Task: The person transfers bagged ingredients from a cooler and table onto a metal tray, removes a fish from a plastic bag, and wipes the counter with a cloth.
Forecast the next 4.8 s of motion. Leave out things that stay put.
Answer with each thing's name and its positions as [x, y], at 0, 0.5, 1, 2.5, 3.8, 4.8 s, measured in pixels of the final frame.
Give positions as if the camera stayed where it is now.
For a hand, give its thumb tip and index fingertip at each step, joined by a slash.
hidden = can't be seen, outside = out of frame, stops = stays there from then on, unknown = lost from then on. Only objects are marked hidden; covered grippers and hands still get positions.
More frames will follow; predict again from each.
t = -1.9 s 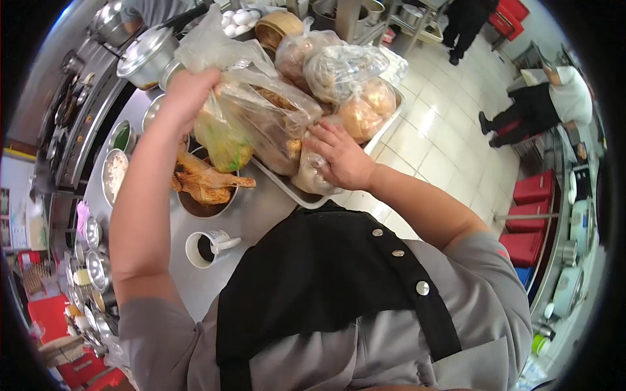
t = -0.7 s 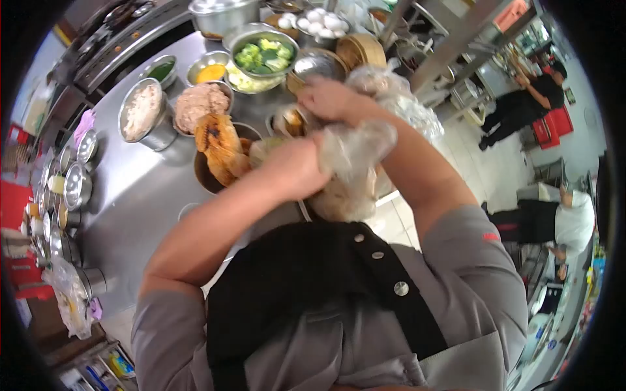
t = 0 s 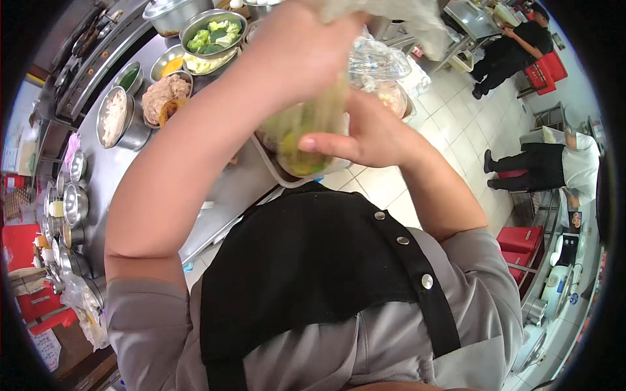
plastic bag of green pickled vegetables: [305, 127] [445, 116] [385, 87] [309, 80] [314, 69] hidden
large clear bag of brown food: hidden [304, 98] [285, 95] [265, 120] [265, 120] hidden
left hand: [366, 19]/[343, 26] [304, 125]/[295, 101] [266, 97]/[259, 104] [280, 79]/[272, 87] [223, 107]/[223, 91] [230, 349]/[223, 344]
right hand: [307, 143]/[307, 99] [463, 87]/[455, 80] [401, 53]/[393, 51] [313, 54]/[310, 45] [331, 101]/[334, 100] [231, 287]/[221, 285]

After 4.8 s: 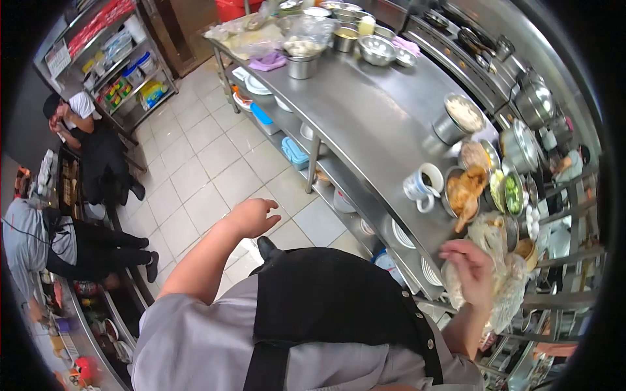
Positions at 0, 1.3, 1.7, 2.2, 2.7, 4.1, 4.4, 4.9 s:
clear bag of pale food pieces: [235, 26] [235, 26] [235, 26] [232, 30] [244, 30] [234, 4] [281, 33] [350, 169]
small clear bag of dark brown food: [257, 20] [257, 20] [257, 20] [257, 20] [257, 20] [210, 167] [206, 245] [249, 303]
left hand: [277, 219]/[274, 208] [201, 80]/[199, 76] [207, 39]/[209, 26] [215, 36]/[224, 24] [226, 31]/[238, 20] [222, 4]/[233, 3] [255, 28]/[272, 30] [325, 159]/[351, 159]
right hand: [454, 255]/[451, 246] [275, 92]/[273, 95] [263, 80]/[263, 83] [243, 54]/[245, 56] [248, 11]/[252, 14] [204, 161]/[227, 171] [201, 244]/[226, 248] [245, 306]/[267, 310]

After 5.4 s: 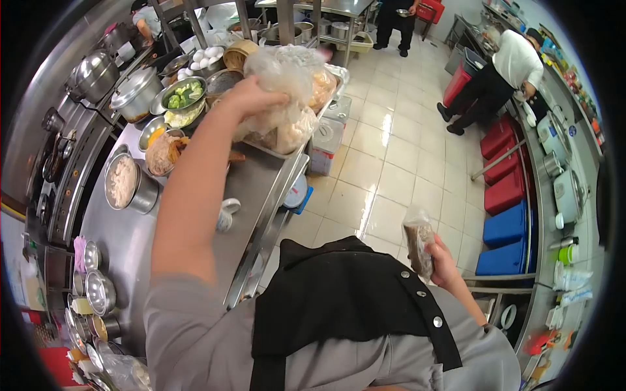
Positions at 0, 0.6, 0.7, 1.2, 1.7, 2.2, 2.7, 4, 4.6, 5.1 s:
clear bag of pale food pieces: [274, 86] [255, 109] [253, 108] [241, 118] stops
small clear bag of dark brown food: [420, 246] [388, 123] [373, 102] [257, 77] hidden hidden hidden hidden hidden hidden
clear bag of pink meat: outside outside outside outside outside outside outside [277, 109] stops
crumpled whitish plastic bag of food: [294, 60] [294, 60] [294, 60] [294, 60] hidden hidden hidden [250, 69] [260, 69] [257, 77]
left hand: [285, 97]/[269, 82] [305, 110]/[294, 91] [307, 110]/[293, 90] [265, 214]/[247, 216] [194, 381]/[197, 382] outside unknown
right hand: [427, 247]/[419, 231] [401, 123]/[379, 110] [385, 103]/[363, 87] [263, 95]/[251, 75] [263, 75]/[259, 59] [261, 86]/[258, 77] [207, 116]/[202, 110] [276, 68]/[275, 62] [264, 70]/[270, 62] [250, 67]/[241, 57]

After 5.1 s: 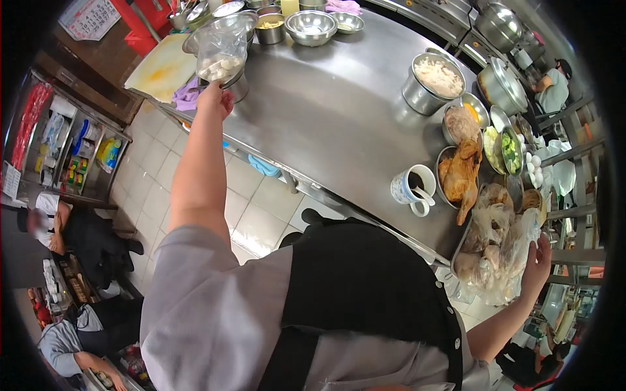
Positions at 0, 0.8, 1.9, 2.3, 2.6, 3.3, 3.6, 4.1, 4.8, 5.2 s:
clear bag of white fish balls: [220, 64] [265, 64] [314, 130] [314, 130] [314, 130] [321, 126] [321, 103] [289, 138] [238, 245] [197, 291]
steel bowl holding a whole fish: [222, 76] [259, 82] [320, 136] stops
small steel pot of red meat: [236, 88] hidden [310, 66] [426, 127] stops
left hand: [221, 82]/[225, 87] [242, 84]/[243, 86] [290, 68]/[288, 68] [352, 68]/[342, 65] [288, 91]/[286, 95] [309, 131]/[319, 117] [298, 71]/[310, 81] [247, 112]/[259, 120] [224, 232]/[226, 235] [192, 291]/[192, 289]
right hand: [535, 244]/[543, 234] [507, 252]/[509, 242] [475, 276]/[478, 265] [474, 294]/[478, 283] [471, 294]/[473, 283] [441, 259]/[441, 246] [429, 258]/[429, 246] [416, 270]/[414, 260] [385, 291]/[384, 285] [356, 273]/[354, 268]

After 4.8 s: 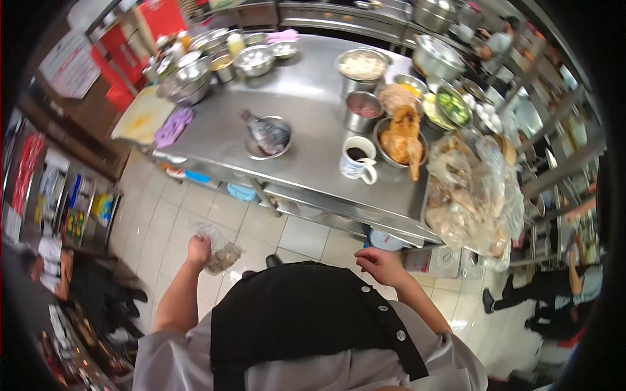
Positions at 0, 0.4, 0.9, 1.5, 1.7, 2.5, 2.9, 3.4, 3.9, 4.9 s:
clear bag of white fish balls: [221, 254] [196, 314] [179, 313] [134, 274] [128, 283] [92, 203] [87, 150] [111, 80] [160, 61] hidden
steel bowl holding a whole fish: [268, 137] [268, 137] [270, 134] [137, 127] [137, 115] [141, 107] stops
red cooler lid: [119, 54] [119, 54] [119, 54] [119, 54] [119, 54] [119, 54] [119, 54] [150, 52] [156, 67] [123, 57]
left hand: [206, 241]/[209, 245] [190, 313]/[190, 312] [168, 308]/[171, 312] [123, 268]/[125, 274] [118, 278]/[120, 282] [87, 197]/[88, 201] [82, 141]/[84, 145] [104, 75]/[108, 75] [153, 51]/[156, 54] [96, 53]/[102, 48]
right hand: [358, 261]/[357, 256] [320, 245]/[319, 242] [284, 144]/[280, 151] [144, 125]/[146, 129] [144, 114]/[145, 117] [96, 120]/[98, 119] [103, 82]/[105, 80] [96, 50]/[97, 43] [101, 51]/[105, 45] [76, 74]/[81, 69]

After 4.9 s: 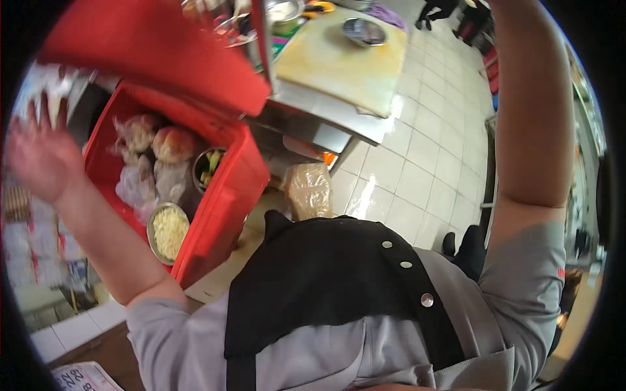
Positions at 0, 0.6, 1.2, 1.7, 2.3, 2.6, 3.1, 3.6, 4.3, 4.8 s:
red cooler lid: [156, 49] [142, 86] [312, 110] hidden hidden hidden hidden hidden hidden hidden

